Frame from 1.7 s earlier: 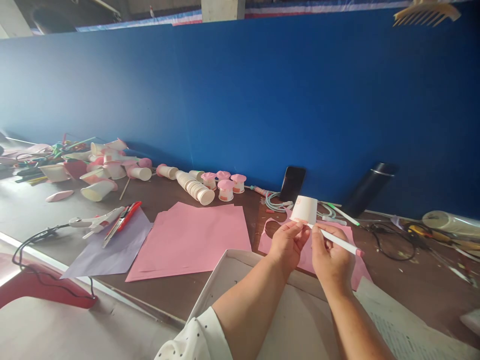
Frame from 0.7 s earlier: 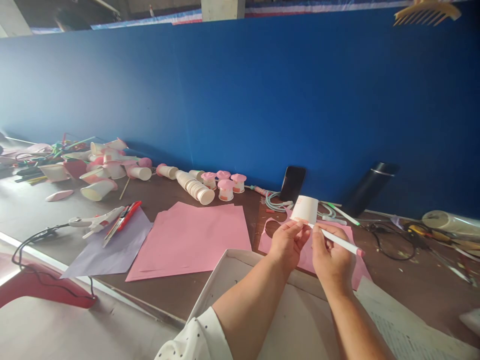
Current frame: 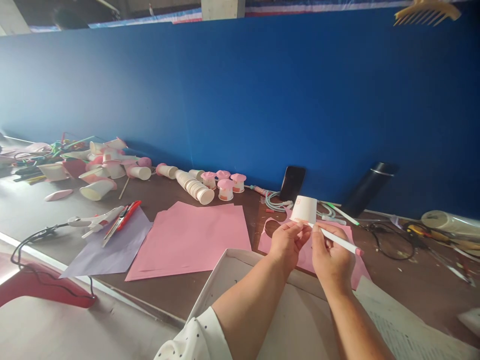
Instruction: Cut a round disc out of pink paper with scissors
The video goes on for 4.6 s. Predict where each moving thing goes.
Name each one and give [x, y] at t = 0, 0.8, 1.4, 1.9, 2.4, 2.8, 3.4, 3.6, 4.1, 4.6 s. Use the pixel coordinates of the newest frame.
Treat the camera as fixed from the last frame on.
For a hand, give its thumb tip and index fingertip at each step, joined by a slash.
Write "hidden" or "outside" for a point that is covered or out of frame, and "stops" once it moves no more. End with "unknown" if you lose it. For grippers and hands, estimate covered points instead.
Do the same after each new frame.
left hand: [306, 220]/[304, 223] [307, 221]/[303, 225] [307, 222]/[303, 225] [309, 221]/[304, 224] [314, 223]/[308, 228] [315, 223]/[308, 229] [314, 222]/[307, 230] [315, 223]/[307, 230] [315, 225]/[307, 230] [315, 228]/[308, 232]

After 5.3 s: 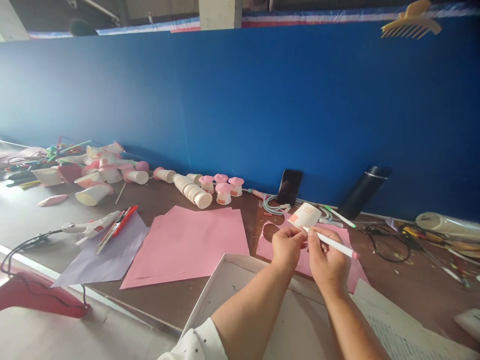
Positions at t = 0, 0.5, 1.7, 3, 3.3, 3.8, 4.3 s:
white paper cup with pink drawings: [305, 217] [293, 213] [301, 215] [299, 213] [299, 213] [295, 211] [302, 210]
left hand: [311, 229]/[306, 234] [296, 223]/[296, 224] [308, 224]/[301, 231] [302, 222]/[300, 225] [302, 223]/[300, 225] [298, 222]/[297, 224] [305, 221]/[303, 223]
right hand: [311, 230]/[310, 231] [317, 228]/[318, 228] [308, 229]/[309, 231] [310, 229]/[310, 230] [311, 229]/[309, 230] [319, 227]/[317, 223] [317, 224]/[318, 225]

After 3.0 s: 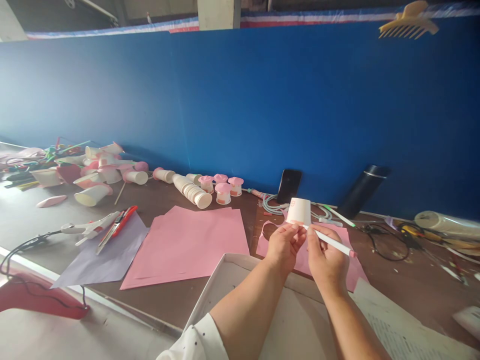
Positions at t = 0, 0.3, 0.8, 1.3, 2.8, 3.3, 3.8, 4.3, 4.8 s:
white marker with pink end: [329, 240] [330, 240] [335, 245] [339, 242] hidden [329, 243] [328, 242] [327, 242] [334, 244]

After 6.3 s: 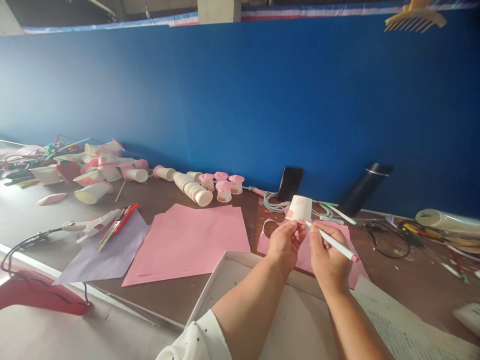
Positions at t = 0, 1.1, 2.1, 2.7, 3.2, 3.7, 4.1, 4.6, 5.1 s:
white paper cup with pink drawings: [299, 209] [301, 207] [274, 202] [253, 195] [247, 203] [246, 205] stops
white marker with pink end: [333, 241] [346, 245] [308, 236] [327, 238] [323, 237] [320, 237] [317, 236] [313, 238] [312, 235]
left hand: [298, 219]/[300, 221] [298, 215]/[299, 219] [271, 212]/[273, 213] [253, 204]/[252, 205] [248, 212]/[248, 210] [251, 216]/[246, 211] [244, 211]/[239, 207] [275, 213]/[275, 211] [272, 211]/[269, 210]
right hand: [312, 226]/[313, 225] [330, 223]/[327, 218] [300, 226]/[300, 215] [316, 224]/[312, 220] unknown

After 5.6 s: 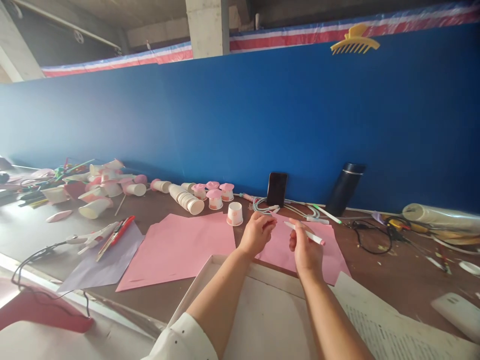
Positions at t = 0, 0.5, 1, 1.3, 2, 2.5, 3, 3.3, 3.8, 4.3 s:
white marker with pink end: [305, 233] [302, 235] [301, 235] [299, 235] [296, 234] [256, 219] [257, 221] [253, 223] stops
small pink marker cap: hidden [266, 218] [270, 222] [276, 224] [275, 227] hidden hidden hidden hidden hidden
black-handled scissors: [302, 239] [302, 239] [302, 239] [302, 239] [302, 239] [302, 239] [294, 235] [292, 238] [282, 231] [271, 220]
left hand: [274, 225]/[274, 220] [270, 215]/[268, 215] [270, 216]/[268, 218] [275, 219]/[273, 221] [275, 220]/[273, 226] [257, 218]/[251, 219] [260, 230]/[260, 228] [277, 249]/[270, 245] [271, 238]/[271, 236] [268, 242]/[267, 242]
right hand: [296, 221]/[289, 221] [293, 223]/[287, 223] [289, 222]/[288, 229] [286, 223]/[284, 227] [284, 223]/[277, 220] [312, 232]/[315, 228] [304, 241]/[306, 237] [305, 244]/[311, 240] [303, 234]/[308, 230] [303, 229]/[307, 224]

